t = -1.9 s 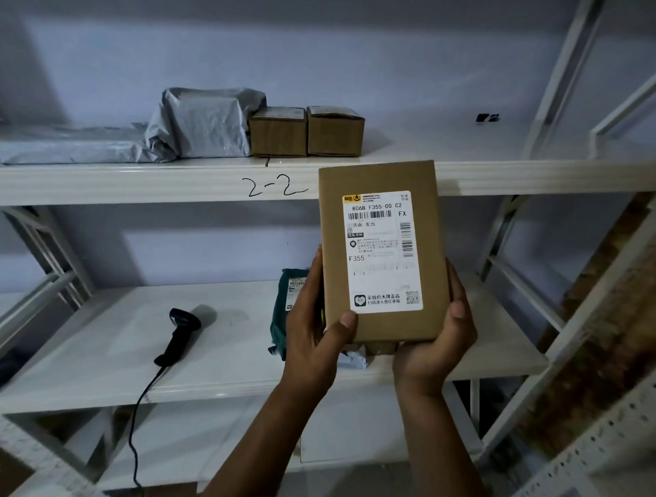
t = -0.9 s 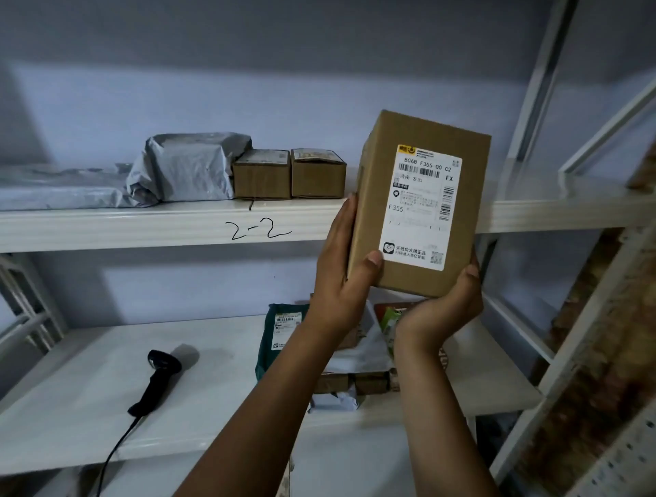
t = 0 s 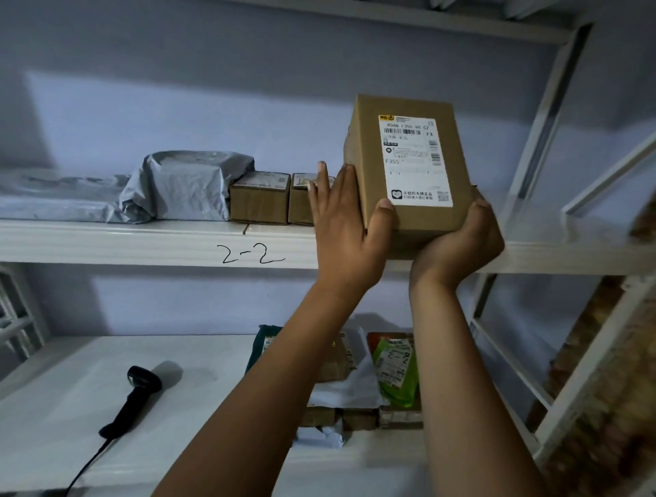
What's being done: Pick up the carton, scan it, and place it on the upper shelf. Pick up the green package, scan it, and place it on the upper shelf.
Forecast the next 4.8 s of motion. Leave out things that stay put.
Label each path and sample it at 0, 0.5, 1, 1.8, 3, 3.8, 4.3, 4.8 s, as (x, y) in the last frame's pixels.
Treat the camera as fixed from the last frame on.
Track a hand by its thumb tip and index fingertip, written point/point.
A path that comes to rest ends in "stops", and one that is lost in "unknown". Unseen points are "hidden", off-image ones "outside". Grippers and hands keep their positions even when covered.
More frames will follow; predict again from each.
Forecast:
large brown carton: (408, 174) (387, 191) (384, 196) (380, 195) hidden hidden hidden hidden
dark green package: (261, 346) (261, 346) (261, 346) (261, 346) (244, 351) (149, 314) (121, 331) (124, 342)
black barcode scanner: (133, 401) (133, 401) (133, 401) (133, 401) (129, 384) (146, 329) (111, 335) (103, 329)
left hand: (378, 197)/(356, 169) (351, 173)/(353, 193) (346, 164)/(346, 140) (310, 301)/(296, 262) (130, 424)/(124, 411) (184, 333)/(191, 347) (159, 348)/(159, 350) (148, 346)/(154, 346)
right hand: (470, 209)/(452, 191) (443, 177)/(436, 185) (434, 176)/(430, 177) (352, 266)/(393, 254) (247, 393)/(276, 375) (193, 347)/(193, 355) (157, 348)/(155, 357) (168, 366)/(179, 360)

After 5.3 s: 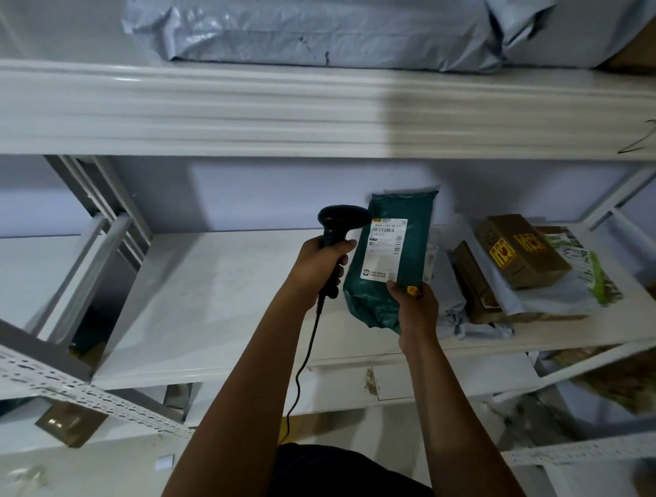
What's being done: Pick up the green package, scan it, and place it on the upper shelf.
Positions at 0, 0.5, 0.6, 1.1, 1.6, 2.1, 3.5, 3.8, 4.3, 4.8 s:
dark green package: (391, 258) (399, 256) (400, 257) (399, 260) (387, 266) (360, 270) (401, 245) (452, 273) (579, 362) outside
black barcode scanner: (336, 238) (349, 236) (349, 236) (347, 236) (317, 253) (297, 286) (317, 292) stops
left hand: (352, 244)/(347, 252) (365, 242)/(363, 251) (365, 243)/(362, 251) (362, 245)/(358, 251) (331, 272)/(328, 267) (316, 297)/(296, 289) (388, 271)/(382, 273) (425, 296)/(410, 293) (538, 381)/(516, 378) outside/(614, 426)
right hand: (386, 284)/(400, 275) (391, 280)/(408, 275) (392, 280)/(408, 276) (391, 281)/(406, 279) (382, 286)/(396, 284) (362, 290)/(375, 287) (400, 287)/(409, 271) (446, 320)/(452, 309) (570, 424)/(563, 413) outside

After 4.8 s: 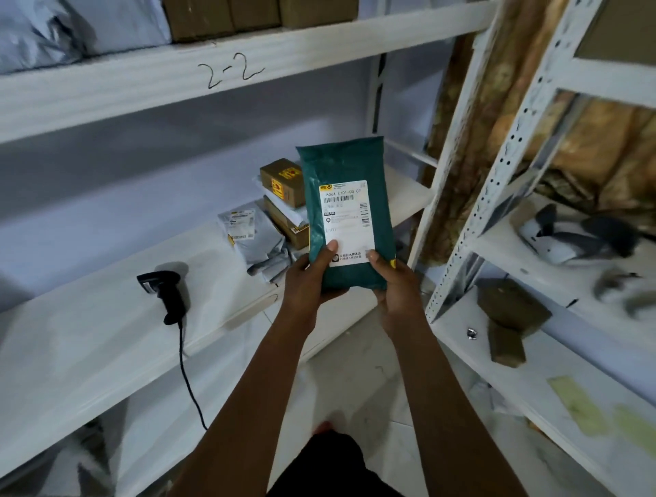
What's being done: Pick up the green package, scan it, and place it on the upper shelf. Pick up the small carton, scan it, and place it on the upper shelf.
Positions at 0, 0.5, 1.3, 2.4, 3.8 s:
dark green package: (347, 213) (391, 103) outside outside hidden
small carton with yellow fragile stickers: (284, 181) (284, 181) (284, 181) (284, 181) (178, 247)
left hand: (336, 245)/(332, 249) (364, 149)/(358, 147) (402, 8)/outside (372, 74)/(370, 56) (185, 299)/(164, 304)
right hand: (366, 257)/(370, 251) (405, 156)/(413, 146) outside (404, 27)/(422, 6) (181, 245)/(192, 243)

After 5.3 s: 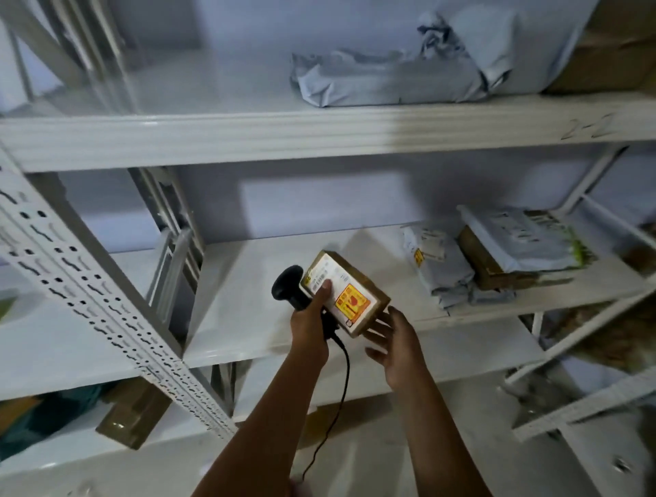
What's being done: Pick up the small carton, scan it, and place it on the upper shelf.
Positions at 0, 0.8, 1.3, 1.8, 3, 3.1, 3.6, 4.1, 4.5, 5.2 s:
small carton with yellow fragile stickers: (344, 293) (379, 278) (390, 310) (389, 314) (363, 307) (367, 309) (370, 313) (359, 313) (351, 308) (448, 340)
black barcode scanner: (297, 294) (314, 275) (335, 280) (338, 292) (324, 291) (324, 293) (326, 293) (307, 281) (304, 281) (300, 289)
left hand: (334, 289)/(330, 294) (328, 277)/(328, 284) (346, 280)/(342, 298) (352, 294)/(346, 309) (333, 297)/(331, 308) (334, 299)/(331, 309) (334, 299)/(330, 307) (324, 297)/(303, 281) (311, 302)/(298, 287) (439, 341)/(434, 336)
right hand: (384, 309)/(368, 312) (379, 311)/(386, 306) (383, 341)/(389, 339) (384, 343)/(388, 343) (358, 338)/(365, 334) (362, 341)/(367, 337) (367, 344)/(373, 341) (361, 340)/(363, 340) (350, 338)/(355, 335) (438, 378)/(446, 370)

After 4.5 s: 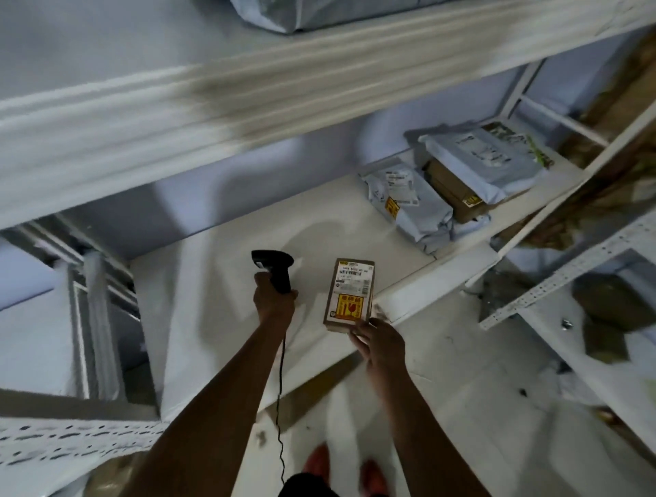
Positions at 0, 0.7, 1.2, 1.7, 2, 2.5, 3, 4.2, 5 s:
small carton with yellow fragile stickers: (350, 294) (462, 300) (601, 269) (604, 167) (586, 138) (603, 102) outside outside outside
left hand: (295, 295)/(273, 282) (455, 302)/(442, 294) (600, 278)/(582, 276) (604, 174)/(579, 173) (583, 147)/(570, 147) (606, 117)/(591, 113) outside outside outside
right hand: (356, 326)/(361, 321) (462, 340)/(467, 329) (608, 306)/(604, 299) (614, 197)/(612, 193) (602, 164)/(600, 159) (618, 124)/(614, 116) outside outside outside

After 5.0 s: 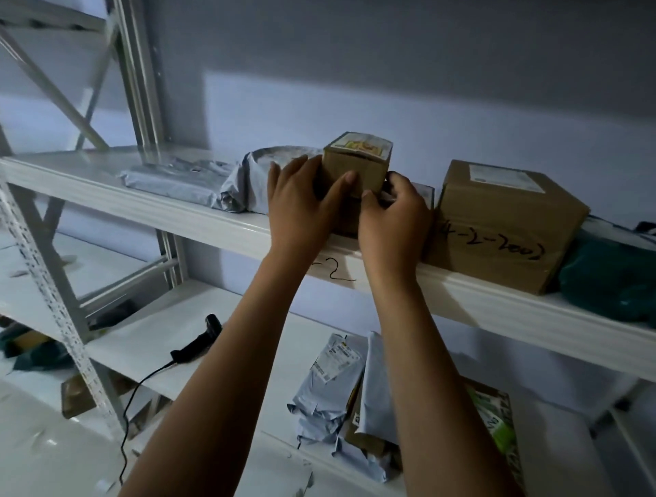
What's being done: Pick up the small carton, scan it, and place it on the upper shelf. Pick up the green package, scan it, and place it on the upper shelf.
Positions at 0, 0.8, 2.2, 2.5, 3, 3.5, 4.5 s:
lime green package: (496, 428) (496, 428) (363, 345) (241, 329) (187, 338) (199, 313) (233, 313)
black barcode scanner: (200, 341) (200, 341) (200, 341) (200, 341) hidden hidden (198, 282)
left hand: (350, 170)/(328, 184) (374, 330)/(382, 324) (341, 350)/(334, 345) (234, 346)/(237, 340) (198, 314)/(197, 316) (195, 311)/(203, 316) (202, 288)/(196, 290)
right hand: (370, 187)/(379, 171) (410, 337)/(396, 338) (383, 366)/(380, 358) (258, 340)/(266, 334) (196, 337)/(204, 326) (199, 323)/(206, 317) (235, 329)/(239, 321)

